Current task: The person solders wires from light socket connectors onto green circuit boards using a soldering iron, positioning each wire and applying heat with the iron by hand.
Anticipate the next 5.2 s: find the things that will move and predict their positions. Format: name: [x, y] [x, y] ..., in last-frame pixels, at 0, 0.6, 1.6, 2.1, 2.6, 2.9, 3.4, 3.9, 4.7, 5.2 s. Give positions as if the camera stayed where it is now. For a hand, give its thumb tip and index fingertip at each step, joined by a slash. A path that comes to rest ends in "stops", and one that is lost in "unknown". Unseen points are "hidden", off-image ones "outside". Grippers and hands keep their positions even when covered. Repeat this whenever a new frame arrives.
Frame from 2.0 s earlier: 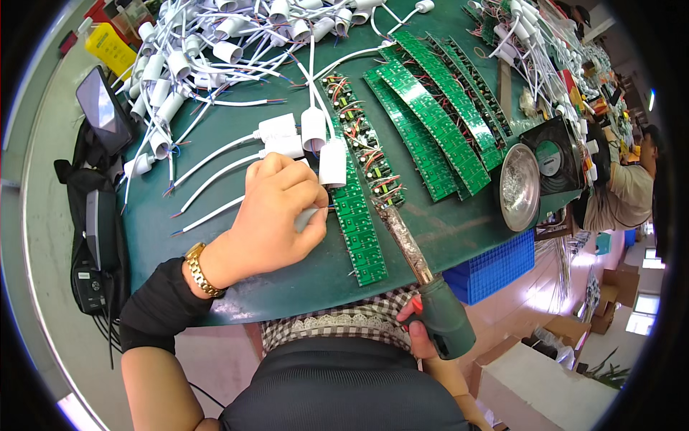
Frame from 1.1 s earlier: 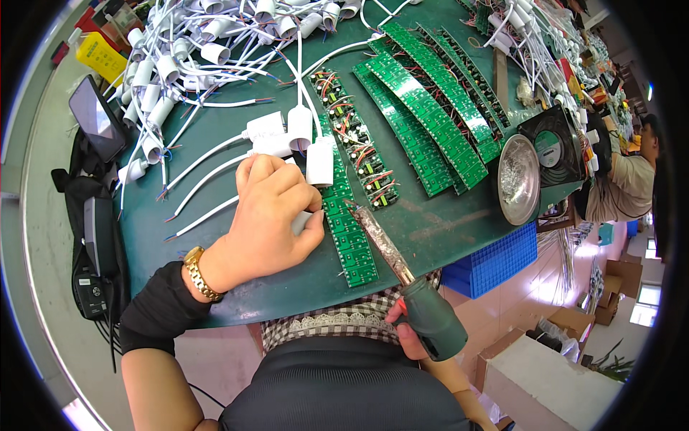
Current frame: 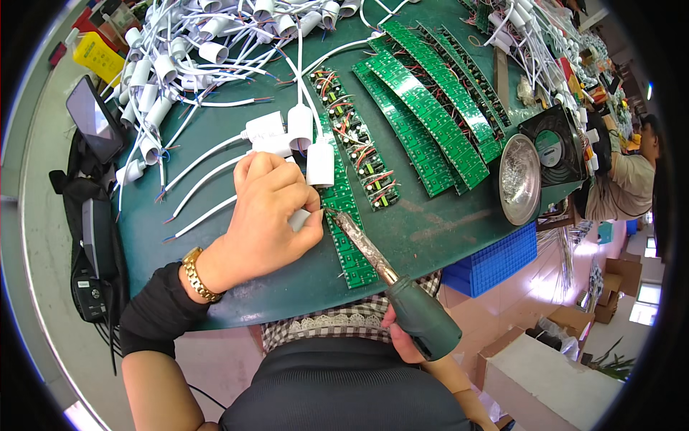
green soldering gun: [413, 308] [439, 298] [437, 265] [438, 259] [431, 259] [427, 257] [423, 260] [444, 289] [413, 316] [426, 319]
white light socket with cable: [298, 219] [299, 218] [303, 222] [291, 203] [291, 203] [291, 203] [291, 203] hidden hidden hidden
white light socket with cable: hidden hidden hidden hidden [163, 111] [162, 106] [191, 154] [292, 214] hidden hidden
left hand: [308, 215]/[306, 211] [311, 212]/[308, 211] [300, 226]/[303, 192] [214, 182]/[230, 169] [158, 123]/[155, 112] [164, 114]/[160, 92] [211, 174]/[197, 133] [303, 231]/[315, 225] [312, 232]/[321, 221] [309, 228]/[320, 222]
right hand: [391, 323]/[389, 312] [399, 326]/[402, 291] [394, 306]/[391, 268] [399, 302]/[398, 261] [389, 300]/[390, 259] [386, 299]/[388, 259] [380, 301]/[383, 264] [398, 324]/[403, 282] [387, 335]/[388, 330] [391, 336]/[391, 325]

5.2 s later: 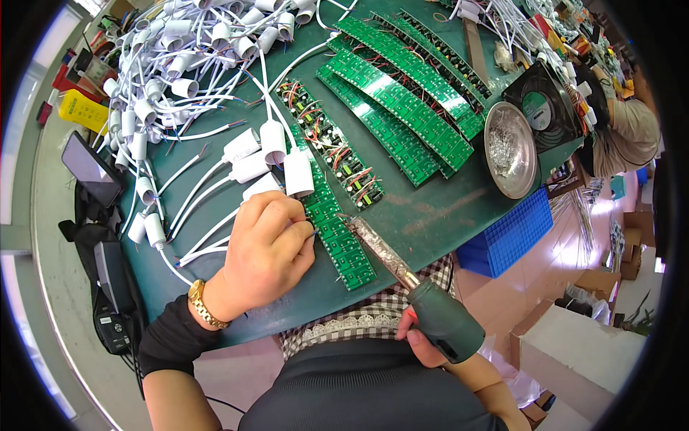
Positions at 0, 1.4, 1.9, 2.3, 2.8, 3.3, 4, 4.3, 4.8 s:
green soldering gun: [436, 310] [424, 316] [442, 311] [431, 315] [428, 313] [471, 282] [433, 312] [425, 309] [438, 308]
right hand: [403, 332]/[401, 321] [404, 333]/[403, 324] [411, 330]/[406, 299] [403, 331]/[400, 310] [402, 327]/[404, 317] [446, 302]/[452, 281] [407, 339]/[407, 326] [401, 341]/[401, 323] [403, 336]/[408, 321]

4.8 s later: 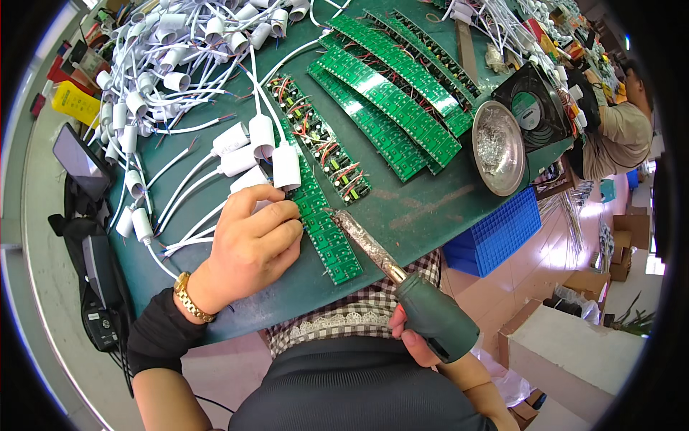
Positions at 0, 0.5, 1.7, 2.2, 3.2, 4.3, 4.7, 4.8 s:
green soldering gun: [426, 305] [433, 301] [420, 256] [415, 254] [405, 256] [419, 321] [411, 322] [411, 323]
white light socket with cable: [262, 206] [262, 207] [273, 234] [273, 234] [273, 234] hidden hidden hidden
white light socket with cable: hidden hidden hidden [126, 126] [278, 291] [296, 252] stops
left hand: [291, 235]/[295, 228] [292, 236]/[295, 229] [117, 123]/[115, 118] [128, 127]/[114, 101] [287, 290]/[299, 272] [292, 246]/[301, 239] stops
right hand: [391, 332]/[396, 318] [391, 335]/[392, 305] [395, 296]/[380, 261] [389, 295]/[375, 259] [372, 301]/[358, 260] [394, 335]/[395, 324] [393, 338]/[388, 318] [396, 333]/[391, 317]

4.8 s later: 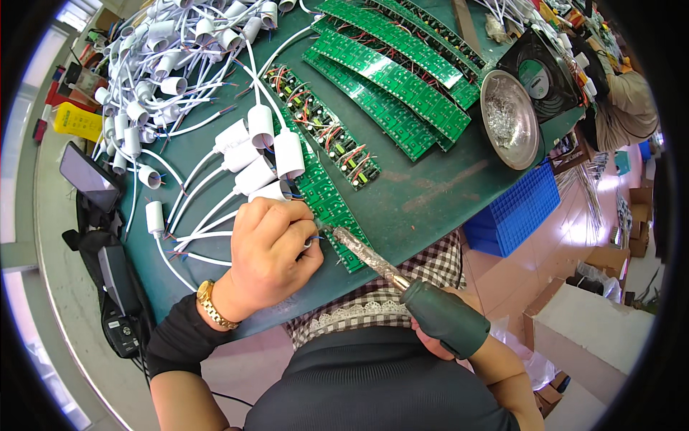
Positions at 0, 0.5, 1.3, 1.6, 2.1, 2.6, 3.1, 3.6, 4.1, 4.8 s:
green soldering gun: [433, 309] [451, 302] [457, 293] [454, 294] [453, 297] [442, 309] [436, 312] [454, 302] [483, 264] [445, 305]
white light socket with cable: [307, 244] [308, 245] [304, 255] [299, 239] [289, 231] [304, 251] stops
left hand: [304, 238]/[311, 229] [306, 239]/[312, 227] [309, 245]/[314, 237] [317, 244]/[327, 240] [311, 241]/[313, 237] stops
right hand: [417, 320]/[412, 304] [418, 316]/[413, 294] [425, 311]/[419, 295] [424, 317]/[418, 288] [414, 316]/[417, 296] [416, 328]/[416, 309] [420, 329]/[417, 307] [424, 314]/[419, 301] [463, 312]/[436, 264] [427, 346]/[419, 307]

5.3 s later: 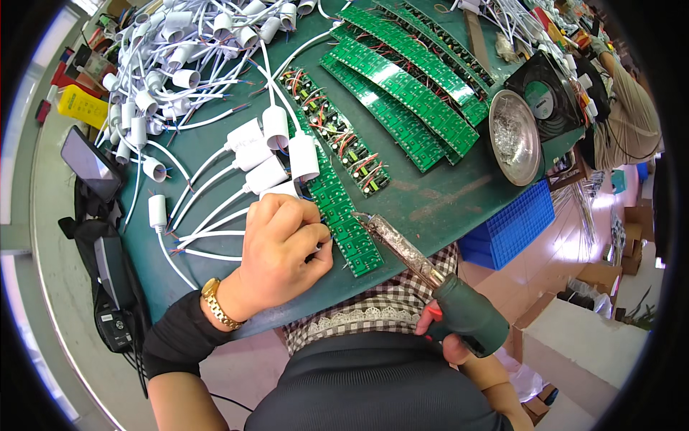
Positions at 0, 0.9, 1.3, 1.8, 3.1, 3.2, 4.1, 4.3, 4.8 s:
green soldering gun: [463, 305] [458, 282] [445, 239] [441, 247] [456, 256] [459, 256] [433, 300] [445, 312] [438, 313]
white light socket with cable: [312, 253] [312, 254] [305, 240] [296, 221] [296, 221] [296, 221] [296, 221] hidden hidden
white light socket with cable: [157, 211] [157, 211] [157, 211] [154, 184] [329, 256] [330, 256] hidden hidden hidden
left hand: [316, 244]/[323, 238] [317, 243]/[325, 236] [315, 230]/[319, 221] [158, 192]/[149, 181] [322, 254]/[327, 238] [322, 254]/[327, 237] [319, 245]/[326, 235] stops
right hand: [444, 342]/[423, 303] [443, 327]/[418, 279] [442, 273]/[397, 247] [427, 288]/[393, 248] [429, 301]/[413, 260] [432, 301]/[416, 260] [403, 332]/[401, 306] [415, 336]/[411, 314] [413, 341]/[414, 317]

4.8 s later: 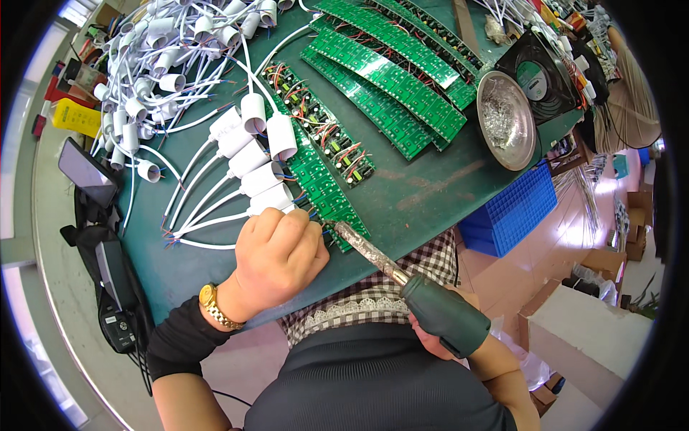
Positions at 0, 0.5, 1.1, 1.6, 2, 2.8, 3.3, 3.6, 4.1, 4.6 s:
green soldering gun: [434, 305] [453, 299] [461, 304] [442, 307] [440, 311] [463, 298] [459, 283] [459, 273] [443, 264] [442, 267]
white light socket with cable: hidden hidden [291, 233] [310, 253] [308, 250] [312, 247] [302, 245] [296, 244] [286, 243] [286, 243]
white light socket with cable: [149, 171] [149, 171] [149, 171] [149, 171] [149, 171] [149, 171] [149, 171] [149, 171] [144, 187] hidden
left hand: [305, 238]/[313, 228] [304, 239]/[312, 229] [311, 240]/[314, 236] [311, 241]/[316, 235] [308, 237]/[312, 231] [311, 236]/[315, 231] [311, 234]/[315, 231] [305, 235]/[306, 222] [150, 179]/[146, 170] [323, 294]/[334, 276]
right hand: [409, 333]/[409, 309] [417, 321]/[414, 300] [430, 327]/[423, 300] [421, 328]/[419, 313] [414, 326]/[414, 319] [424, 327]/[417, 291] [425, 309]/[418, 274] [424, 297]/[415, 267] [407, 289]/[402, 262] [413, 297]/[405, 267]

